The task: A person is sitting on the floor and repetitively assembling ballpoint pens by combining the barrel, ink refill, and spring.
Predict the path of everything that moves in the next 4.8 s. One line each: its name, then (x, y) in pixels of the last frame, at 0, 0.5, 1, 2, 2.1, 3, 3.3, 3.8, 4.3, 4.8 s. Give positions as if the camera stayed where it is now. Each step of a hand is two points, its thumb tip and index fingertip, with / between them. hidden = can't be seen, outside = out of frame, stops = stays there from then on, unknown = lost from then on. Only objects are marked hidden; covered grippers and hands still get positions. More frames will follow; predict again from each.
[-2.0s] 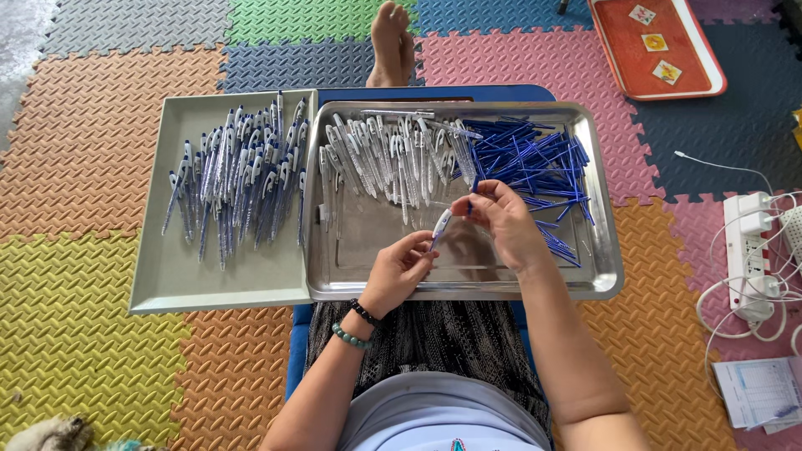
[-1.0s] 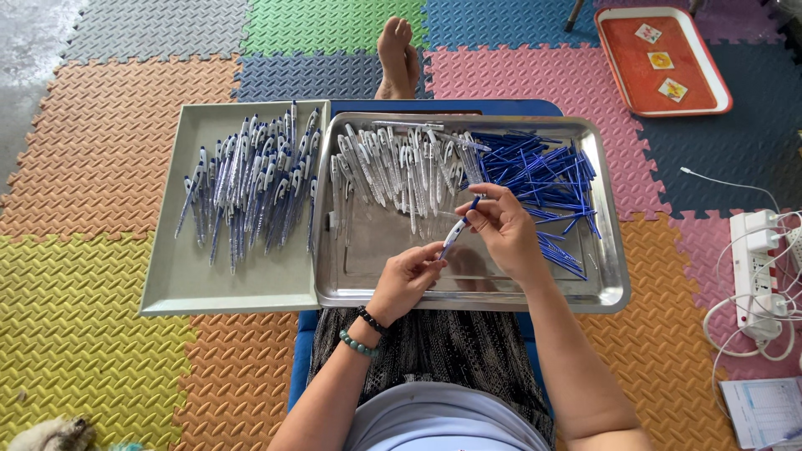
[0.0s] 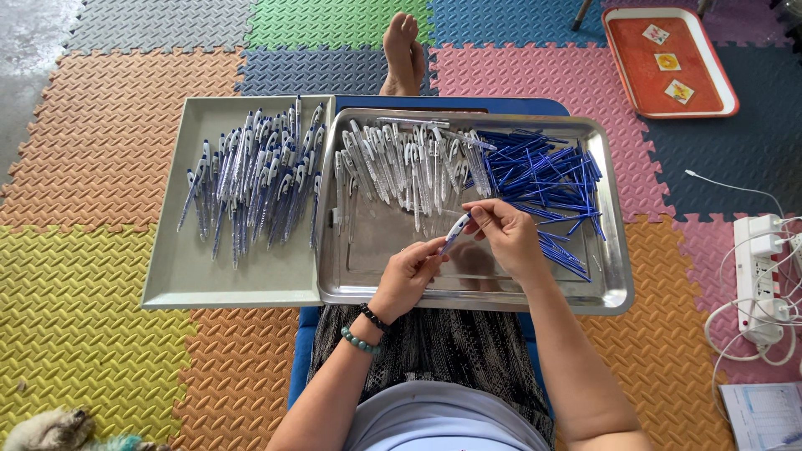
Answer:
clear pen barrel with white clip: (452, 237) (452, 238) (454, 240) (444, 231) (411, 210) hidden hidden hidden hidden hidden
clear pen barrel with white clip: (337, 225) (337, 225) (337, 225) (337, 225) (337, 225) (337, 225) (337, 225) (342, 220) (346, 215) (444, 240)
left hand: (437, 258)/(446, 238) (438, 259)/(444, 242) (439, 260)/(446, 244) (434, 251)/(437, 234) (406, 236)/(407, 215) (302, 189)/(274, 164) (308, 189)/(274, 163) (343, 233)/(328, 232) (345, 233)/(340, 226) (443, 255)/(447, 239)
right hand: (471, 208)/(464, 208) (467, 210)/(463, 216) (466, 212)/(467, 224) (482, 230)/(482, 214) (492, 243)/(491, 233) (515, 250)/(509, 248) (516, 249)/(512, 246) (512, 257)/(514, 252) (527, 266)/(529, 260) (472, 222)/(481, 207)

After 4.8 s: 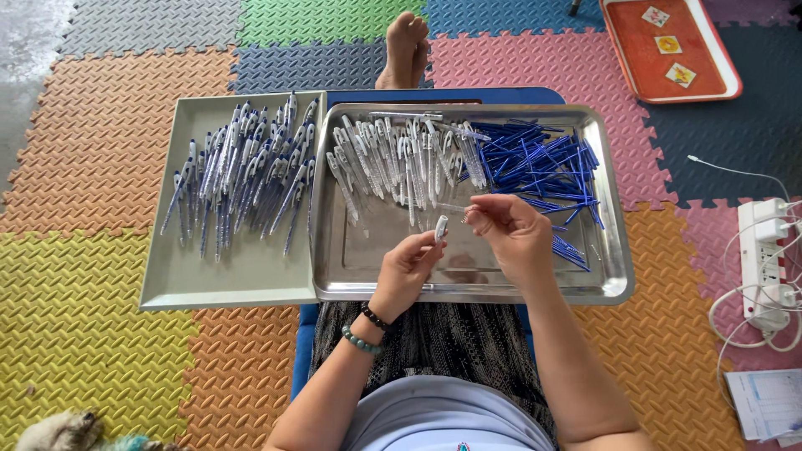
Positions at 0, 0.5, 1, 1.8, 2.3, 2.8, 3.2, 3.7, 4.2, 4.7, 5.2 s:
clear pen barrel with white clip: (439, 234) (444, 238) (441, 237) (433, 224) (442, 235) (449, 238) (453, 242) (450, 233) (438, 235) (422, 229) (422, 228)
blue ink refill: hidden hidden hidden (504, 221) (471, 261) (505, 208) (487, 213) (457, 222) (434, 250) (421, 248) (420, 247)
left hand: (439, 249)/(442, 233) (442, 253)/(447, 237) (440, 253)/(445, 236) (435, 248)/(437, 228) (444, 253)/(444, 239) (444, 257)/(447, 245) (446, 259)/(450, 244) (435, 257)/(445, 235) (431, 251)/(439, 230) (419, 248)/(425, 222) (418, 246)/(424, 222)
right hand: (466, 215)/(474, 200) (454, 217)/(461, 209) (528, 200)/(529, 198) (506, 224)/(508, 227) (468, 264)/(463, 261) (527, 199)/(532, 182) (503, 197)/(511, 174) (463, 203)/(470, 192) (478, 201)/(474, 195) (567, 196)/(569, 195) (581, 192)/(584, 189)

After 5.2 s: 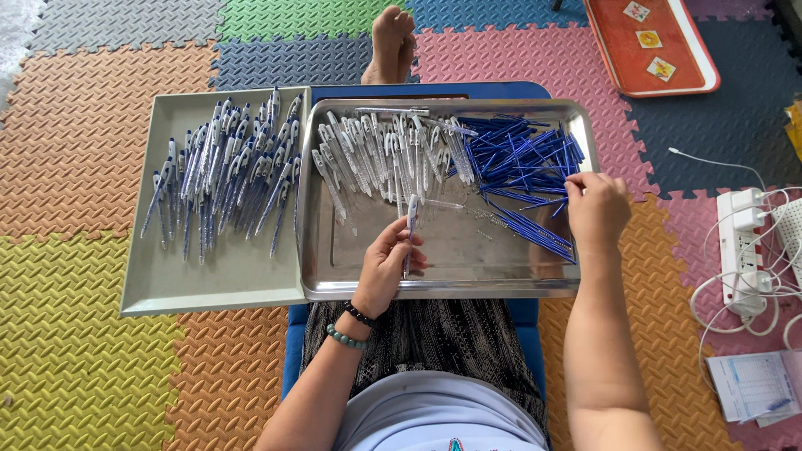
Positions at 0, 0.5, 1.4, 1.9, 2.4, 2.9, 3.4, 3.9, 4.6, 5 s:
clear pen barrel with white clip: (411, 224) (413, 225) (430, 231) (433, 235) (433, 234) (433, 234) (432, 232) (431, 233) (434, 234) (400, 208)
blue pen plunger: hidden hidden (499, 192) (461, 203) (455, 207) (453, 211) (448, 214) (446, 214) (449, 216) hidden
left hand: (407, 242)/(413, 217) (408, 243)/(414, 219) (416, 251)/(426, 228) (418, 257)/(432, 235) (416, 257)/(433, 234) (415, 255)/(432, 234) (416, 255)/(432, 235) (417, 256)/(432, 235) (419, 253)/(432, 233) (393, 237)/(395, 210)
right hand: (567, 185)/(570, 182) (558, 216)/(569, 195) (504, 186)/(512, 167) (465, 196)/(469, 180) (455, 204)/(455, 189) (449, 213)/(450, 199) (452, 212)/(444, 205) (448, 214)/(442, 208) (451, 214)/(443, 208) (472, 228)/(467, 221)

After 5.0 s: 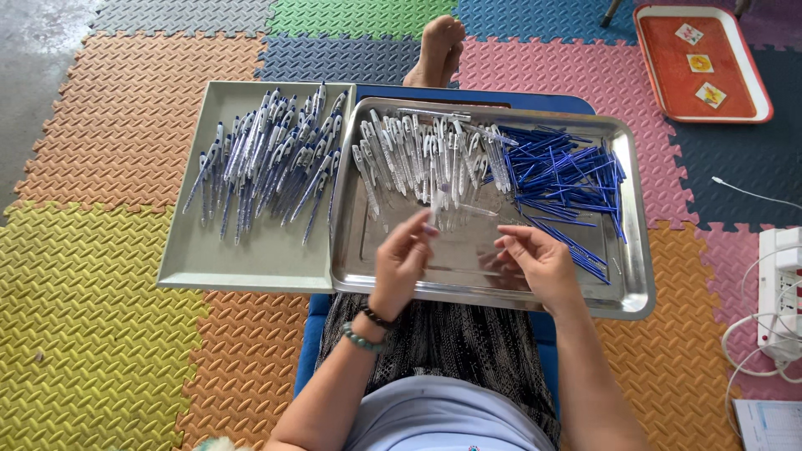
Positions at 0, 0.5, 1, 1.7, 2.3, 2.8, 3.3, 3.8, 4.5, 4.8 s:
clear pen barrel with white clip: (365, 175) (365, 175) (365, 175) (375, 174) (489, 245) (489, 245) (455, 225) (441, 227) (476, 243) (477, 246)
left hand: (424, 239)/(430, 212) (315, 210)/(289, 191) (365, 209)/(359, 190) (392, 216)/(380, 188) (469, 274)/(473, 262) (469, 276)/(473, 262) (453, 266)/(456, 231) (454, 252)/(452, 229) (464, 269)/(470, 254) (462, 269)/(469, 256)
right hand: (506, 238)/(501, 230) (577, 235)/(575, 226) (531, 237)/(533, 234) (550, 232)/(545, 219) (507, 221)/(517, 214) (506, 225)/(511, 223) (589, 219)/(590, 220) (592, 229)/(595, 230) (574, 182)/(587, 181) (563, 177)/(575, 177)

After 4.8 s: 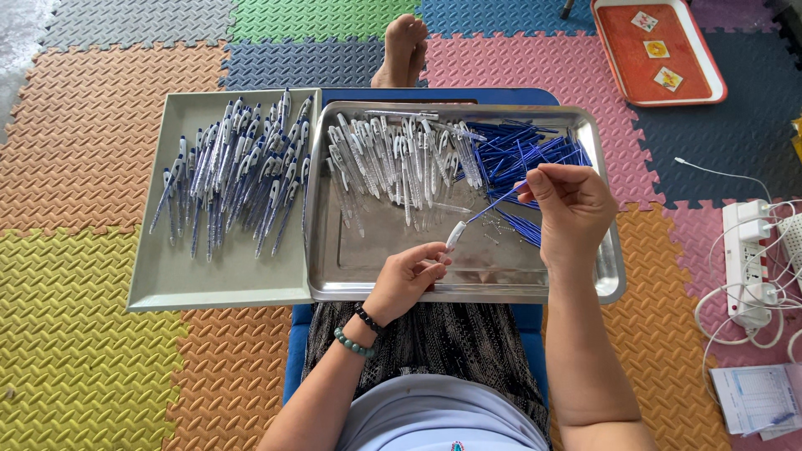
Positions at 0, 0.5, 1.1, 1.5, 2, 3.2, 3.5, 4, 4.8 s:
clear pen barrel with white clip: (452, 242) (458, 244) (449, 233) (432, 224) (427, 230) (433, 233) (435, 235) (439, 234) (441, 234)
blue ink refill: (500, 200) (490, 204) (447, 245) (432, 240) (427, 246) hidden hidden hidden hidden
left hand: (441, 266)/(447, 253) (446, 268)/(452, 249) (443, 264)/(446, 240) (431, 258)/(433, 228) (429, 252)/(431, 237) (424, 245)/(437, 243) (426, 247)/(439, 242) (429, 249)/(438, 241) (433, 254)/(439, 237)
right hand: (529, 168)/(540, 167) (509, 178)/(516, 171) (465, 215)/(465, 209) (565, 202)/(568, 201) (554, 190)/(556, 182) (476, 198)/(485, 185) (461, 204)/(471, 190) (461, 207)/(470, 193) (465, 202)/(468, 194)

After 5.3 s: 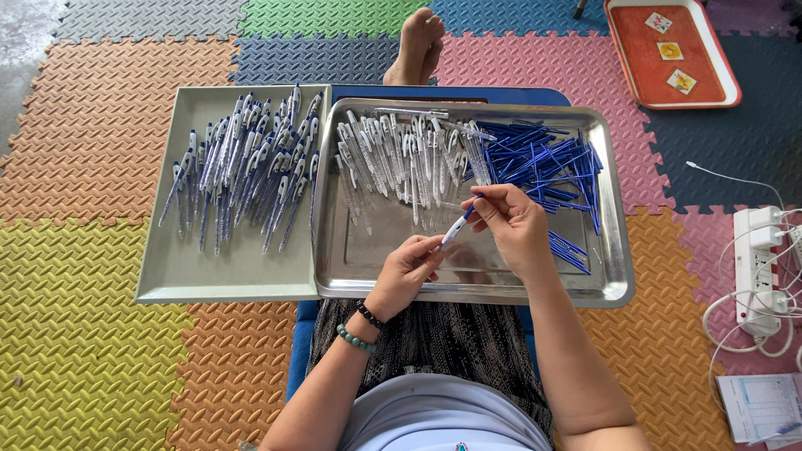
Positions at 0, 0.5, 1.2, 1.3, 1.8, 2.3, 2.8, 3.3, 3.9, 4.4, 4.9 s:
clear pen barrel with white clip: (451, 233) (450, 232) (451, 233) (450, 234) (452, 233) (433, 217) (293, 181) hidden hidden hidden hidden
clear pen barrel with white clip: hidden hidden hidden hidden hidden hidden hidden hidden (448, 220) (464, 241) (466, 242)
blue pen plunger: (471, 208) (469, 210) (468, 216) (468, 216) (469, 214) (443, 195) hidden hidden hidden hidden hidden
left hand: (443, 253)/(447, 237) (442, 253)/(448, 238) (442, 255)/(447, 240) (441, 254)/(447, 240) (443, 255)/(447, 239) (422, 243)/(430, 223) (293, 214)/(288, 184) (424, 211)/(408, 190) (440, 255)/(442, 239) (442, 259)/(448, 249) (443, 260)/(450, 249)
right hand: (476, 200)/(475, 191) (475, 200)/(471, 201) (466, 212)/(467, 211) (464, 213)/(465, 213) (470, 211)/(470, 209) (496, 243)/(501, 237) (499, 241)/(502, 240) (499, 242)/(502, 240) (521, 225)/(516, 216) (496, 218)/(505, 214) (492, 224)/(501, 218)

